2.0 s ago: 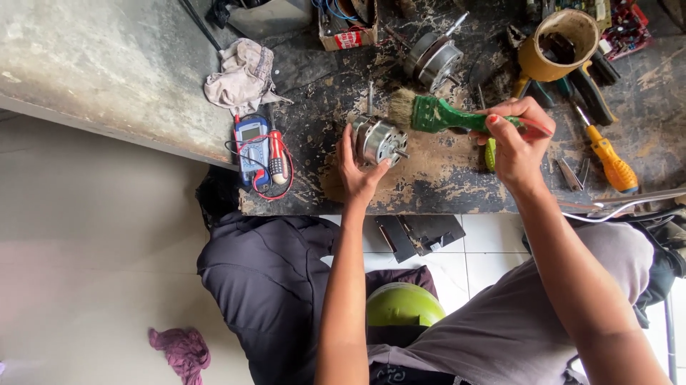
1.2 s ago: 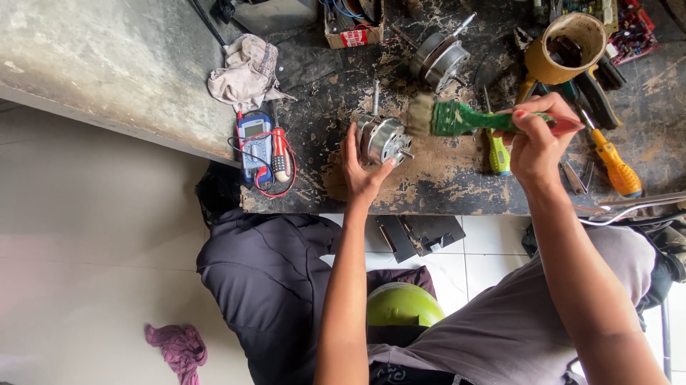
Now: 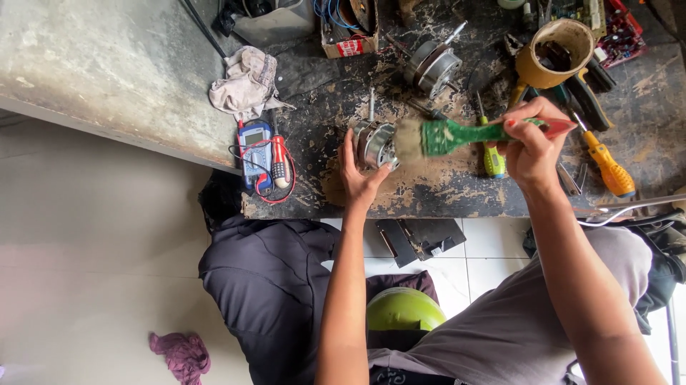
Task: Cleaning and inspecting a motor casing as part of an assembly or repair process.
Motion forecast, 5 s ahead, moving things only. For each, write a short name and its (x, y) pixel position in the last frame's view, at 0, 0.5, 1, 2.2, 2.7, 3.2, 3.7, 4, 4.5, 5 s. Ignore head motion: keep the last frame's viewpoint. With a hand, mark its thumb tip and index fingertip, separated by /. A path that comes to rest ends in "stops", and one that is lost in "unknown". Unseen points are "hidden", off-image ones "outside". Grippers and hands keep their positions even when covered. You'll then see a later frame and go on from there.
green paintbrush with red tip: (475, 134) (471, 136) (483, 124) (480, 125) (460, 147) (456, 155) (456, 153) (456, 156) stops
right hand: (510, 119)/(509, 123) (501, 123)/(499, 124) (506, 115)/(508, 118) (504, 116)/(505, 119) (475, 136)/(474, 136) (468, 144)/(468, 141) (469, 139)/(472, 137) (468, 145)/(469, 144) (464, 146)/(465, 144) (461, 151)/(461, 150)

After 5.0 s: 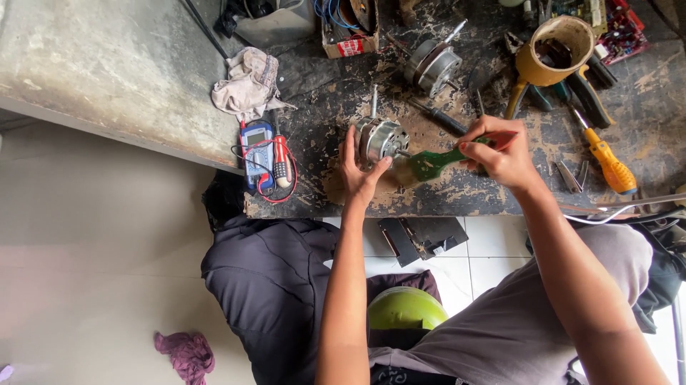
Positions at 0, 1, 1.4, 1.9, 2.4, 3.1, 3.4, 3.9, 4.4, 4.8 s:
green paintbrush with red tip: (452, 156) (454, 153) (451, 164) (459, 151) (459, 149) (454, 173) (452, 165) (453, 168) (457, 170) (455, 150)
right hand: (462, 149)/(461, 147) (464, 143)/(466, 142) (465, 149)/(465, 146) (477, 136)/(480, 133) (473, 135)/(471, 134) (463, 159)/(462, 155) (464, 148)/(461, 146) (464, 149)/(464, 146) (474, 146)/(473, 141) (474, 130)/(475, 126)

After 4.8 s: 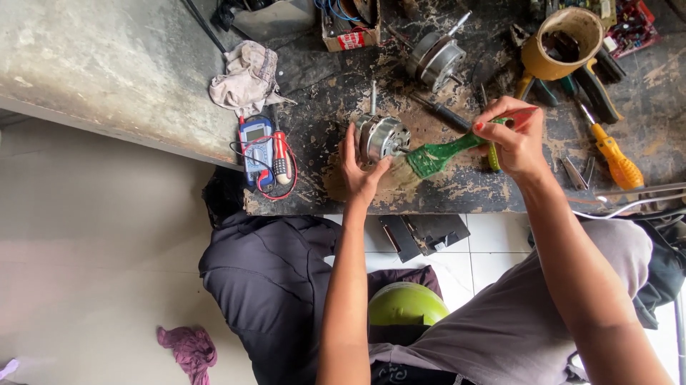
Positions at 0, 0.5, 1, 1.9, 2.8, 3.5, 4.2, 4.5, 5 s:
green paintbrush with red tip: (458, 147) (458, 147) (467, 171) (465, 167) (461, 167) (451, 151) (454, 147) (438, 160) (453, 151)
right hand: (477, 126)/(478, 122) (476, 126)/(476, 122) (487, 142)/(481, 137) (483, 139)/(481, 135) (478, 141)/(477, 137) (456, 141)/(456, 140) (459, 138)/(462, 139) (451, 149)/(446, 151) (463, 140)/(462, 140)

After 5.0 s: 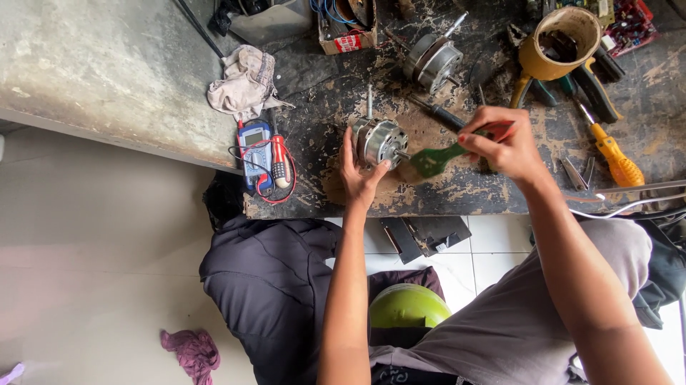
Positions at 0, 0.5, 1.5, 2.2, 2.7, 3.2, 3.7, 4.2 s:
green paintbrush with red tip: (452, 152) (459, 138) (455, 143) (453, 150) (466, 136) (476, 122) (466, 129) (476, 120)
right hand: (462, 141)/(462, 141) (467, 125)/(472, 128) (465, 130)/(468, 134) (461, 138)/(464, 138) (490, 119)/(491, 120) (508, 104)/(512, 108) (494, 107)/(497, 110) (509, 103)/(510, 104)

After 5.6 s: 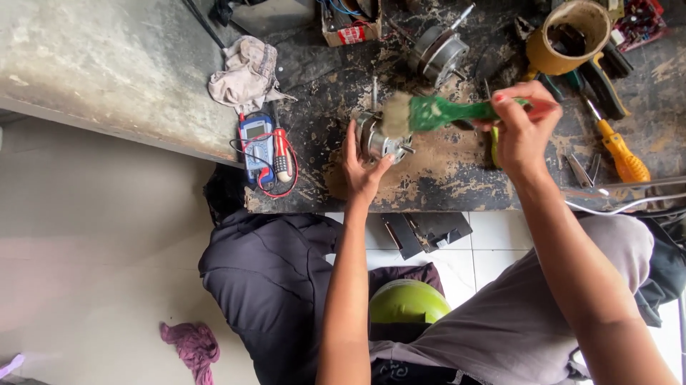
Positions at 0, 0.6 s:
right hand: (495, 95)/(499, 94) (479, 109)/(479, 106)

